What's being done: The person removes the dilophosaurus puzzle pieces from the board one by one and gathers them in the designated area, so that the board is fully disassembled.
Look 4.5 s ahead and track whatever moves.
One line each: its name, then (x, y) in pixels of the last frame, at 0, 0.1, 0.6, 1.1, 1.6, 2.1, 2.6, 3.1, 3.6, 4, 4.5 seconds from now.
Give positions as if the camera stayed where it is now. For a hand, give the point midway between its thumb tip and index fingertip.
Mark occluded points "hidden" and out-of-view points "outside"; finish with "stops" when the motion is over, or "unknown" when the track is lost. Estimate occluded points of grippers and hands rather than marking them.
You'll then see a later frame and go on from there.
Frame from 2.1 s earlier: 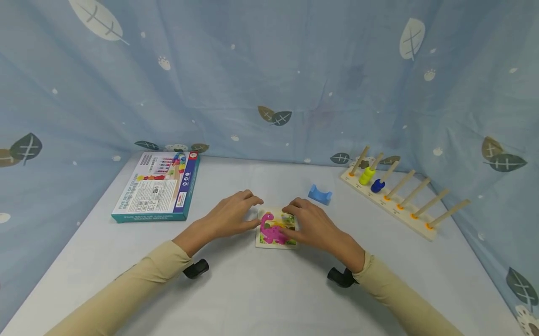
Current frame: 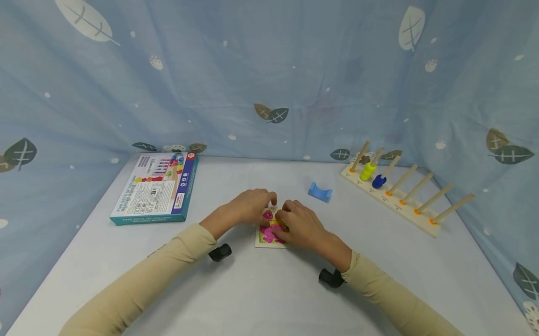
puzzle piece with pink dinosaur head: (267, 215) (268, 215) (267, 215) (266, 214) (253, 208) (230, 207) (221, 208) (218, 209) (219, 210) hidden hidden
left hand: (270, 218) (271, 218) (269, 219) (269, 218) (256, 212) (233, 211) (224, 212) (222, 214) (221, 214) (230, 213) (247, 215)
right hand: (274, 229) (274, 229) (274, 229) (274, 230) (274, 230) (281, 230) (285, 230) (284, 230) (287, 234) (289, 236) (288, 239)

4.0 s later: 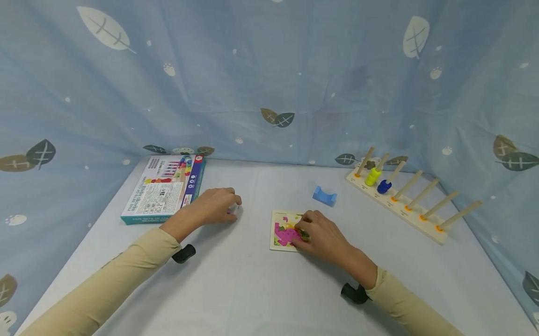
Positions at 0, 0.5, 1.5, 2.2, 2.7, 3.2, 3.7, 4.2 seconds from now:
left hand: (235, 215) (252, 217) (281, 219) (282, 221) (283, 222) (283, 220) (293, 220) (294, 222)

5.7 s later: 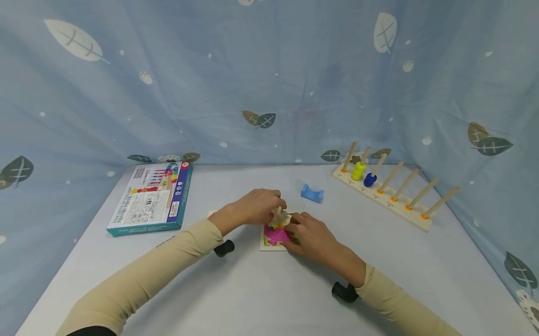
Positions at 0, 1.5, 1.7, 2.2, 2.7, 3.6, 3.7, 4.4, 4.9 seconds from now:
pale cream puzzle piece: (280, 217) (235, 215) (234, 214) (234, 216) hidden hidden hidden hidden hidden
left hand: (276, 215) (231, 216) (231, 216) (231, 217) (241, 214) (279, 215) (282, 216) (290, 217) (292, 218)

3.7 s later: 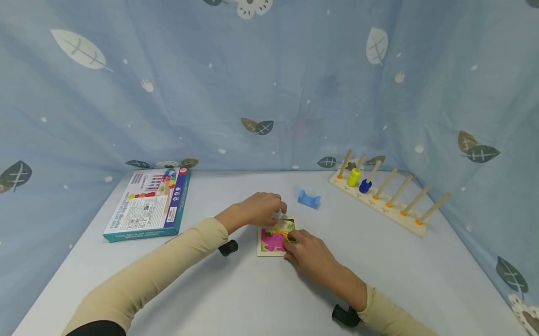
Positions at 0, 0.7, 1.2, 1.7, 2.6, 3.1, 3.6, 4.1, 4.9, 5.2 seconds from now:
puzzle piece with green foliage: (289, 224) (289, 223) (290, 223) (287, 221) (258, 217) (250, 220) (247, 222) (248, 223) hidden hidden
left hand: (279, 221) (287, 222) (289, 223) (285, 218) (256, 214) (248, 216) (245, 219) (246, 221) (261, 227) (265, 231)
right hand: (282, 254) (282, 254) (283, 254) (283, 254) (282, 254) (281, 254) (281, 253) (281, 253) (275, 244) (275, 244)

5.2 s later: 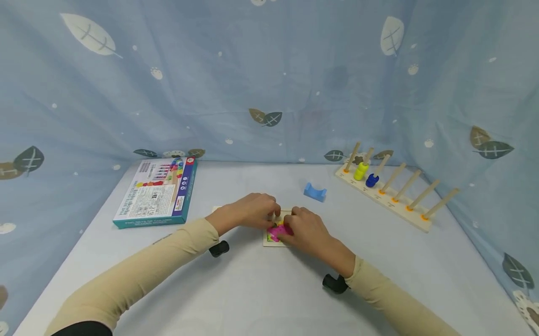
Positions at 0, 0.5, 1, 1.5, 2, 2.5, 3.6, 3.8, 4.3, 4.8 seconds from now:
pink and green puzzle piece: (273, 229) (273, 226) (274, 225) (274, 225) (274, 224) (268, 217) (226, 212) (222, 215) (215, 223) (216, 224)
left hand: (272, 223) (277, 228) (276, 229) (276, 230) (275, 229) (270, 223) (230, 218) (224, 222) (216, 229) (218, 232)

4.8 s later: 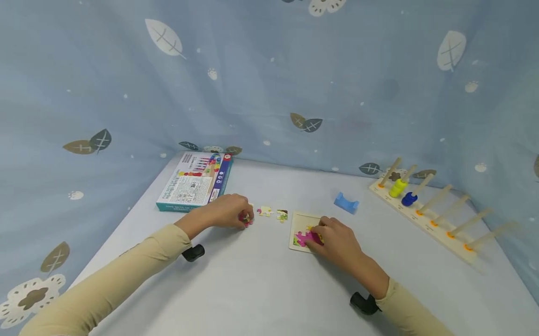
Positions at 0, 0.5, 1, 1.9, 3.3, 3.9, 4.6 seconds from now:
pink and yellow puzzle piece: (309, 232) (309, 232) (309, 232) (309, 232) (314, 232) (308, 224) (278, 215)
left hand: (247, 227) (246, 227) (268, 223) (307, 232) (313, 237) (309, 231) (278, 219)

